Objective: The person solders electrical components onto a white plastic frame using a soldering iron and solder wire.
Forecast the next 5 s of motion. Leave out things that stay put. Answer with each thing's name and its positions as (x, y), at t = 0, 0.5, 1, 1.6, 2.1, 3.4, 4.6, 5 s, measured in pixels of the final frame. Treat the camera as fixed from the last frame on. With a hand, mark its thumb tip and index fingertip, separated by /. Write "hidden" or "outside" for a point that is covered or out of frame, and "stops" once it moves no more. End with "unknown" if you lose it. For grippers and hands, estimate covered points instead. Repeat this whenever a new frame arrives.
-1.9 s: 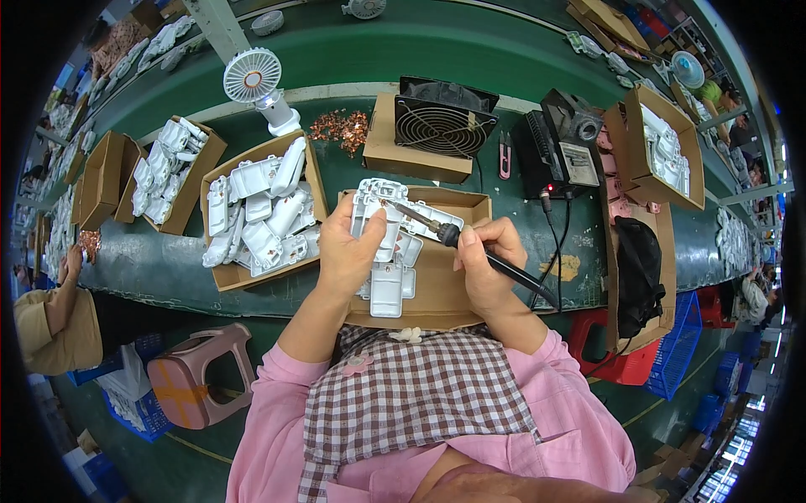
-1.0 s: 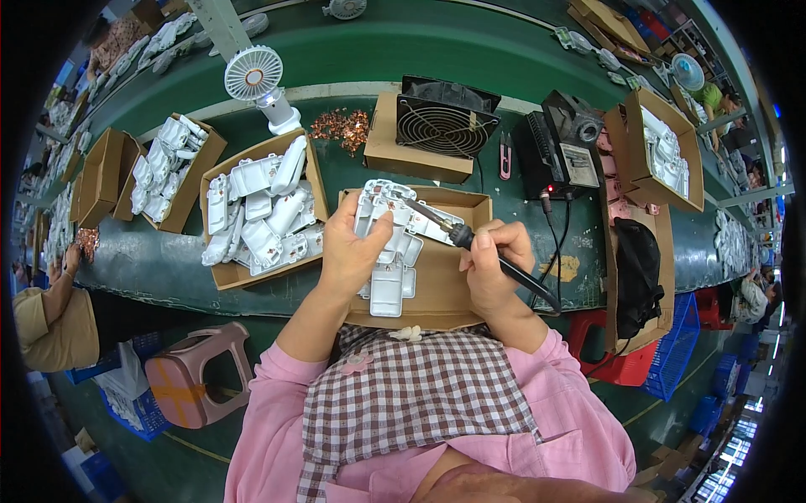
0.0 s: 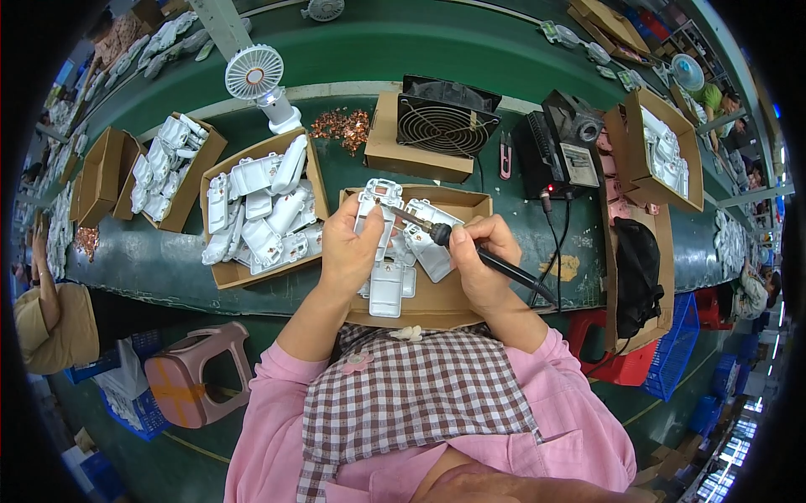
black soldering iron: (462, 246) (466, 245) (472, 243) (480, 241) (470, 239) stops
stack of white plastic frames: hidden hidden hidden hidden hidden (224, 206) (209, 171) (258, 180)
left hand: (380, 208)/(389, 196) (383, 210)/(393, 200) (386, 211)/(397, 203) (314, 218)/(300, 197) (233, 262)/(218, 261) (231, 219)/(214, 208) (213, 191)/(204, 163) (260, 198)/(245, 175)

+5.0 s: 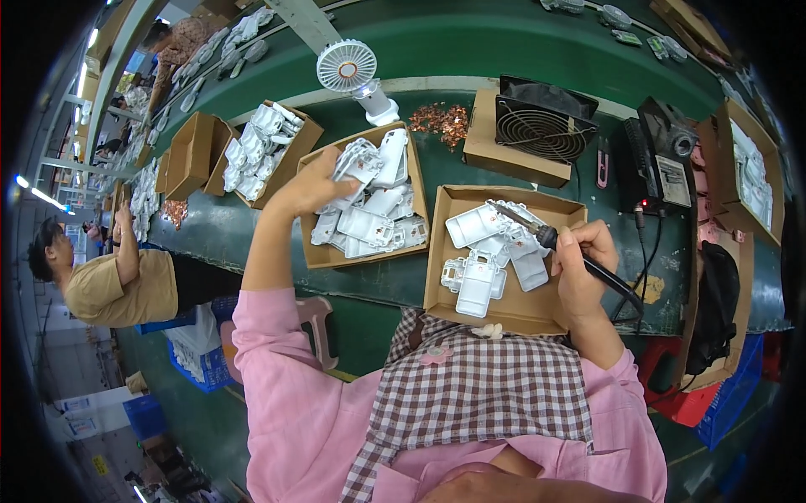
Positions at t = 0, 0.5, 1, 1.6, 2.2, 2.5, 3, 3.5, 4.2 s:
black soldering iron: (563, 246) (565, 248) (592, 265) (568, 261) (568, 260) (568, 259) (569, 258) (568, 257) (565, 263)
stack of white plastic frames: (356, 169) (314, 169) (464, 205) (478, 203) (479, 203) (479, 202) (482, 206) (482, 206) (472, 199)
left hand: (358, 186)/(343, 162) (327, 181)/(319, 156) (480, 229)/(474, 186) (496, 216)/(480, 185) (499, 217)/(481, 188) (500, 217)/(482, 188) (499, 220)/(482, 191) (501, 221)/(485, 193) (484, 209)/(471, 184)
right hand: (561, 232)/(569, 242) (563, 233)/(570, 243) (593, 251)/(597, 255) (564, 249)/(570, 254) (563, 245)/(568, 251) (561, 244)/(569, 251) (564, 242)/(570, 251) (564, 241)/(570, 250) (560, 249)/(567, 256)

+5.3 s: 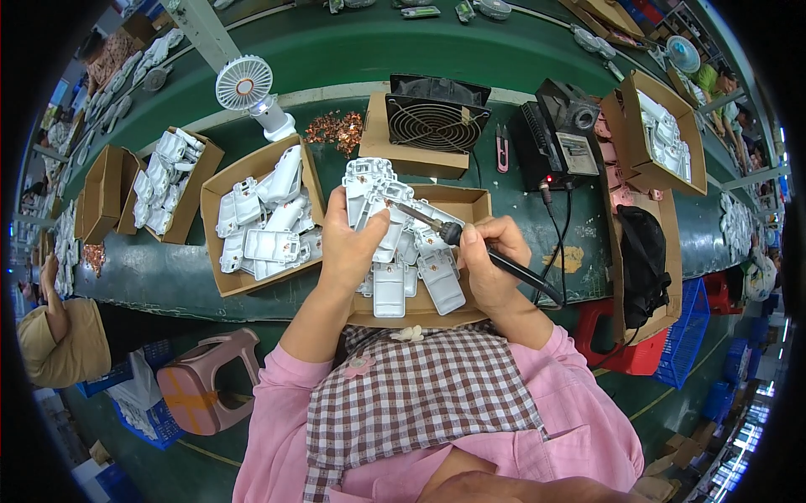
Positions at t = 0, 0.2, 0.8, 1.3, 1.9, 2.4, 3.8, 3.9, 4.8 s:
stack of white plastic frames: (375, 205) (375, 205) (375, 202) (367, 201) (366, 202) (372, 204) (383, 211) (384, 211) (389, 215)
left hand: (385, 211)/(370, 188) (386, 213)/(370, 188) (390, 215)/(368, 185) (380, 207)/(369, 188) (382, 207)/(367, 190) (385, 211)/(371, 191) (379, 206)/(381, 200) (380, 207)/(382, 201) (384, 211)/(390, 201)

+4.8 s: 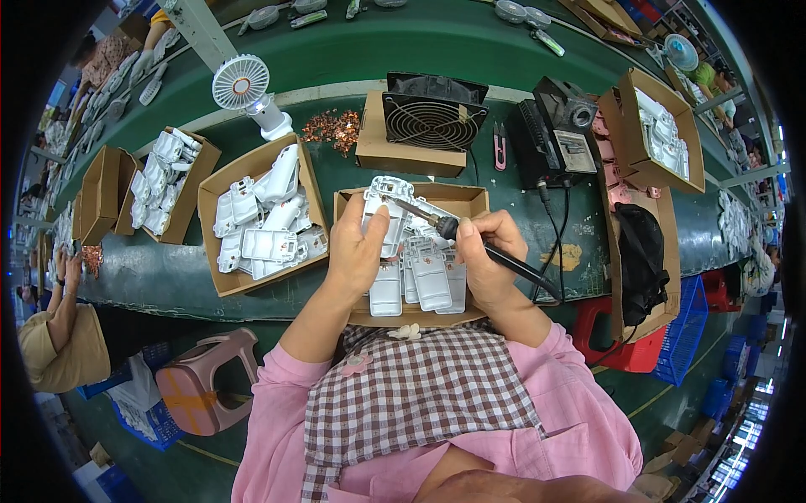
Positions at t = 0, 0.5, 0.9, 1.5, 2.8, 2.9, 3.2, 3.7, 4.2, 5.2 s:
black soldering iron: (469, 240) (467, 240) (467, 241) (472, 244) (467, 242) (467, 242) (467, 242) (485, 240) (474, 236) (464, 252)
left hand: (382, 210)/(387, 200) (386, 212)/(389, 213) (387, 211)/(389, 209) (386, 209)/(388, 195) (384, 209)/(392, 203) (385, 210)/(392, 203) (387, 210)/(394, 204) (397, 223)/(389, 210) (283, 177)/(271, 172) (264, 180)/(260, 170)
right hand: (462, 226)/(469, 232) (460, 226)/(466, 233) (462, 227)/(469, 233) (468, 230)/(474, 236) (463, 226)/(468, 233) (462, 226)/(468, 233) (460, 226)/(466, 234) (485, 225)/(490, 233) (471, 220)/(475, 227) (442, 228)/(443, 235)

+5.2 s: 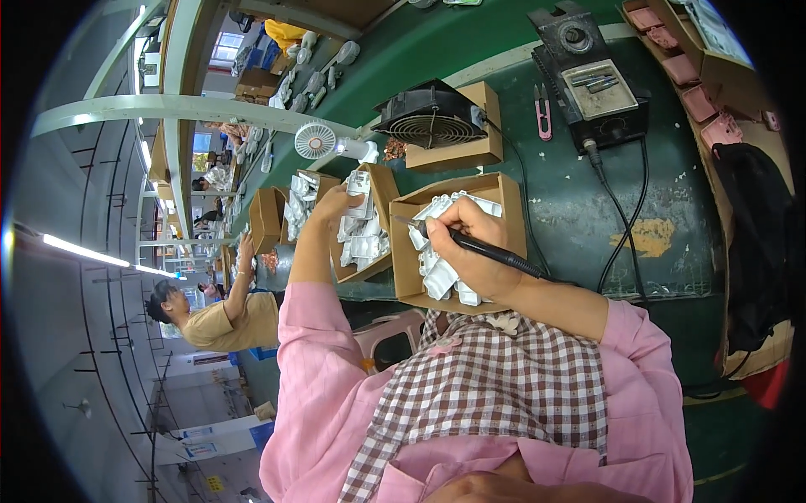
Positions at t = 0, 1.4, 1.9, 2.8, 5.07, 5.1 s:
black soldering iron: (469, 243) (470, 217) (472, 220) (477, 242) stops
stack of white plastic frames: (356, 189) (339, 207) (367, 206) (409, 208) (420, 207) (420, 208)
left hand: (367, 195)/(367, 187) (346, 209)/(349, 201) (371, 210)/(341, 196) (420, 219)/(401, 184) (423, 222)/(419, 189) (421, 222)/(421, 190)
right hand: (432, 225)/(444, 229) (449, 202)/(462, 210) (457, 206)/(467, 213) (471, 232)/(482, 232) stops

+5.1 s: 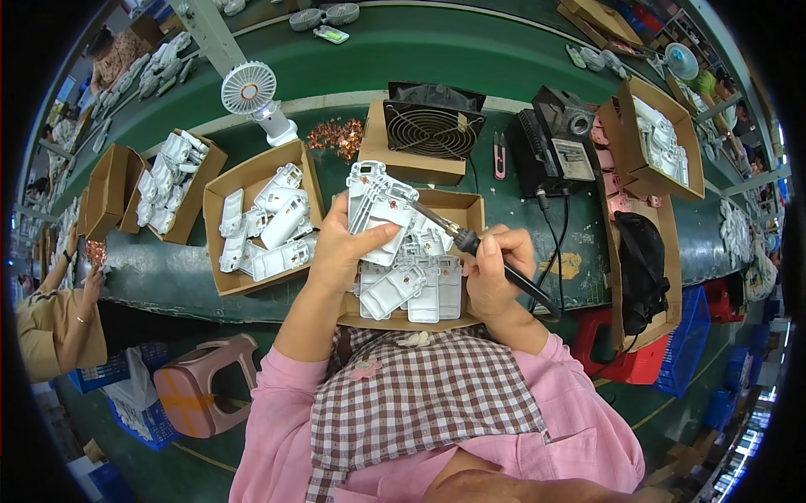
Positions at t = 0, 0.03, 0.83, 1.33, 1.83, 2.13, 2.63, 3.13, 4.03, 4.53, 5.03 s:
black soldering iron: (485, 254) (486, 255) (473, 260) (469, 254) (471, 254) (471, 254) (469, 253) (479, 256) (464, 253) (467, 251) hidden
left hand: (392, 228)/(374, 191) (391, 228)/(377, 192) (380, 219)/(360, 186) (379, 220)/(363, 192) (380, 221)/(365, 192) (383, 223)/(369, 191) (386, 225)/(370, 193) (389, 219)/(365, 186) (380, 216)/(371, 200) (382, 219)/(373, 201) (384, 222)/(376, 205)
right hand: (481, 242)/(485, 245) (483, 243)/(487, 246) (466, 247)/(474, 251) (461, 240)/(470, 248) (463, 240)/(471, 248) unknown

